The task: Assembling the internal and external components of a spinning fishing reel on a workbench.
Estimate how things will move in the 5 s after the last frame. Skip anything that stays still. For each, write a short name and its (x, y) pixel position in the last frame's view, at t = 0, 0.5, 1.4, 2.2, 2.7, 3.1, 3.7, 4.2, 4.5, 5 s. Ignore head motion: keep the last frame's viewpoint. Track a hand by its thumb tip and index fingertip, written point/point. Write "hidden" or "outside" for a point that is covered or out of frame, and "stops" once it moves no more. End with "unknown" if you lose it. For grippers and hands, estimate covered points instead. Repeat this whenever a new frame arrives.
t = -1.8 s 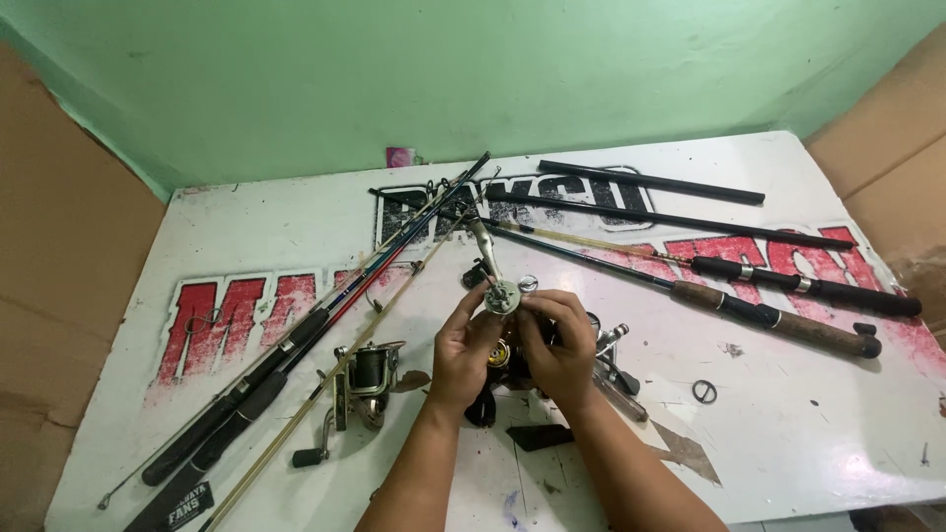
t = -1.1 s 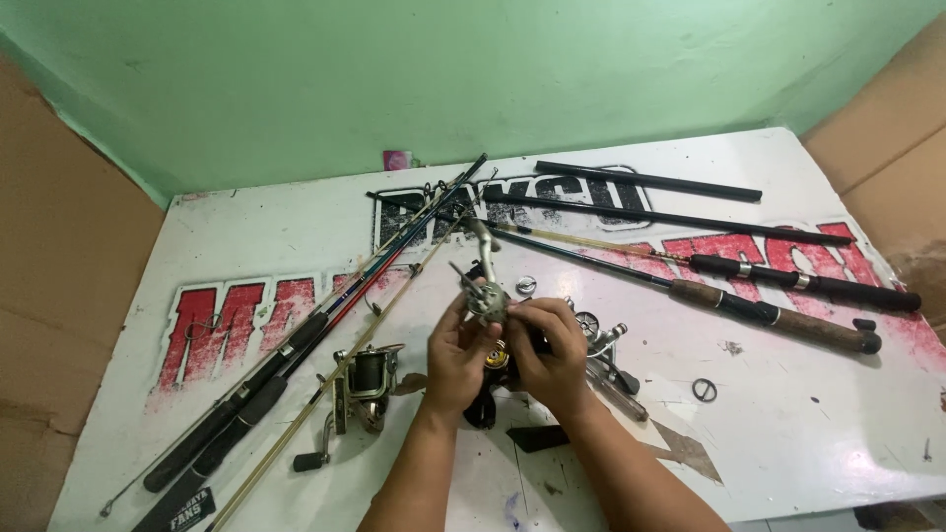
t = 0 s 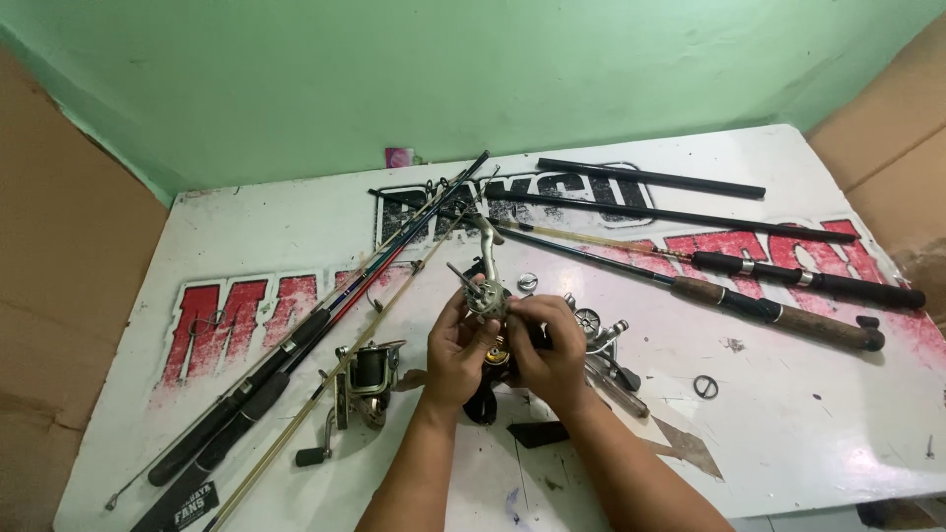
left hand: (495, 326)/(476, 280) (493, 324)/(474, 278) (489, 320)/(470, 279) (493, 320)/(475, 278) (496, 321)/(480, 279) (493, 324)/(477, 283) (498, 328)/(486, 286) (500, 329)/(489, 286) (498, 329)/(486, 286) (504, 337)/(492, 294)

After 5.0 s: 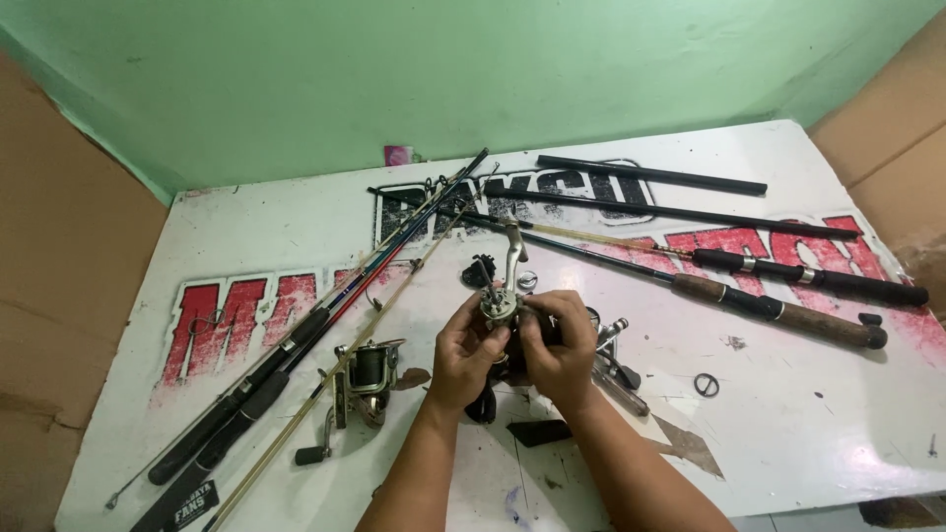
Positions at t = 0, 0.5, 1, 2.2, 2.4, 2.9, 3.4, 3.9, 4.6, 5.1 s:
small dark piece of sandpaper: (545, 327) (534, 339) (534, 338) (537, 333) (546, 327) (545, 327) (527, 339) (541, 327) (537, 335) (536, 339)
right hand: (524, 310)/(525, 302) (512, 323)/(510, 313) (514, 320)/(511, 311) (510, 318)/(509, 309) (523, 312)/(521, 301) (527, 316)/(522, 308) (505, 327)/(501, 318) (525, 313)/(521, 306) (518, 320)/(515, 313) (514, 325)/(512, 319)

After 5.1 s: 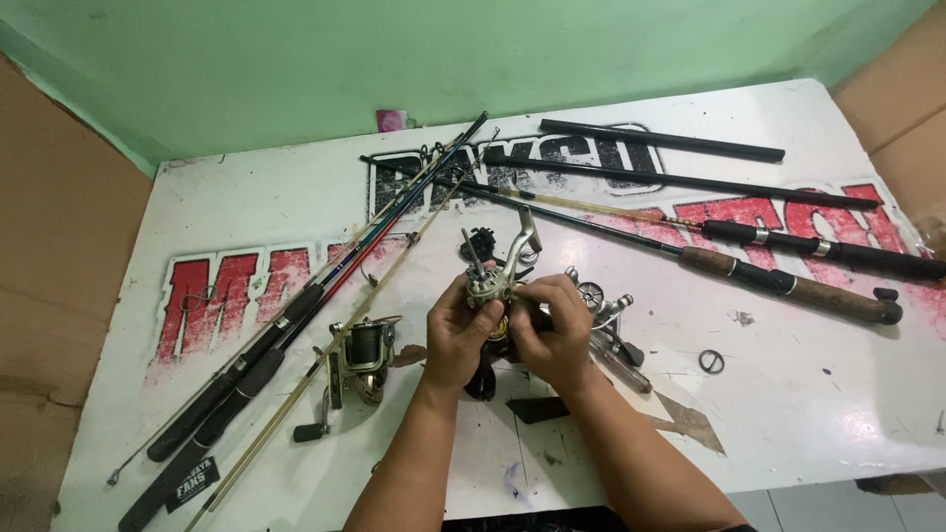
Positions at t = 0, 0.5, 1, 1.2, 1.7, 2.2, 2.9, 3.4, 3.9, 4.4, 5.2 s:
small dark piece of sandpaper: (537, 315) (528, 319) (530, 320) (531, 316) (523, 324) (524, 324) (521, 329) (531, 318) (531, 318) (536, 313) (541, 312)
left hand: (499, 303)/(492, 268) (495, 303)/(483, 267) (497, 303)/(483, 264) (493, 302)/(481, 264) (490, 304)/(479, 264) (488, 306)/(477, 263) (484, 305)/(474, 262) (505, 310)/(484, 267) (504, 311)/(485, 266) (490, 304)/(479, 264) (499, 304)/(497, 269)
right hand: (514, 300)/(512, 294) (507, 305)/(504, 298) (507, 307)/(506, 299) (511, 301)/(508, 293) (501, 311)/(499, 303) (502, 310)/(500, 303) (499, 317)/(497, 310) (513, 303)/(510, 296) (509, 305)/(508, 299) (515, 298)/(515, 290) (523, 295)/(522, 289)

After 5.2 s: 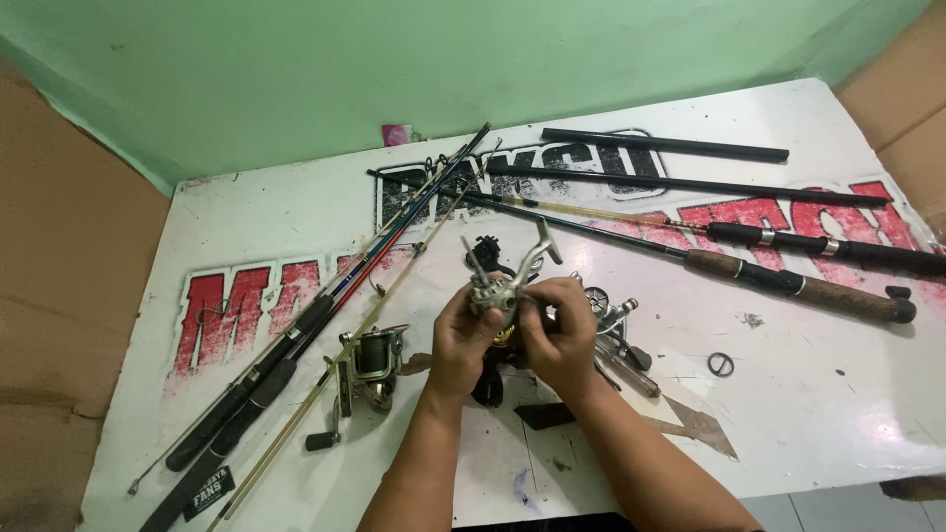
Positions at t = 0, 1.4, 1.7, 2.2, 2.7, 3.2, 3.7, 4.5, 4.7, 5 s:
silver spinning reel body: (498, 293) (505, 300) (492, 292) (494, 297) (485, 289) (474, 292) (503, 278) (483, 279) (494, 281) (501, 285)
small dark piece of sandpaper: (544, 316) (550, 314) (536, 318) (540, 319) (527, 329) (519, 332) (536, 311) (527, 324) (535, 314) (542, 315)
left hand: (501, 310)/(499, 275) (511, 316)/(509, 283) (492, 307)/(491, 277) (494, 310)/(495, 280) (482, 308)/(480, 275) (490, 312)/(467, 282) (517, 322)/(487, 279) (473, 295)/(464, 274) (493, 299)/(478, 280) (501, 305)/(484, 289)
right hand: (526, 300)/(525, 294) (532, 296)/(529, 287) (516, 305)/(514, 295) (521, 308)/(518, 300) (505, 315)/(504, 307) (494, 322)/(499, 301) (512, 303)/(526, 284) (526, 287)/(528, 275) (520, 295)/(520, 280) (517, 299)/(524, 290)

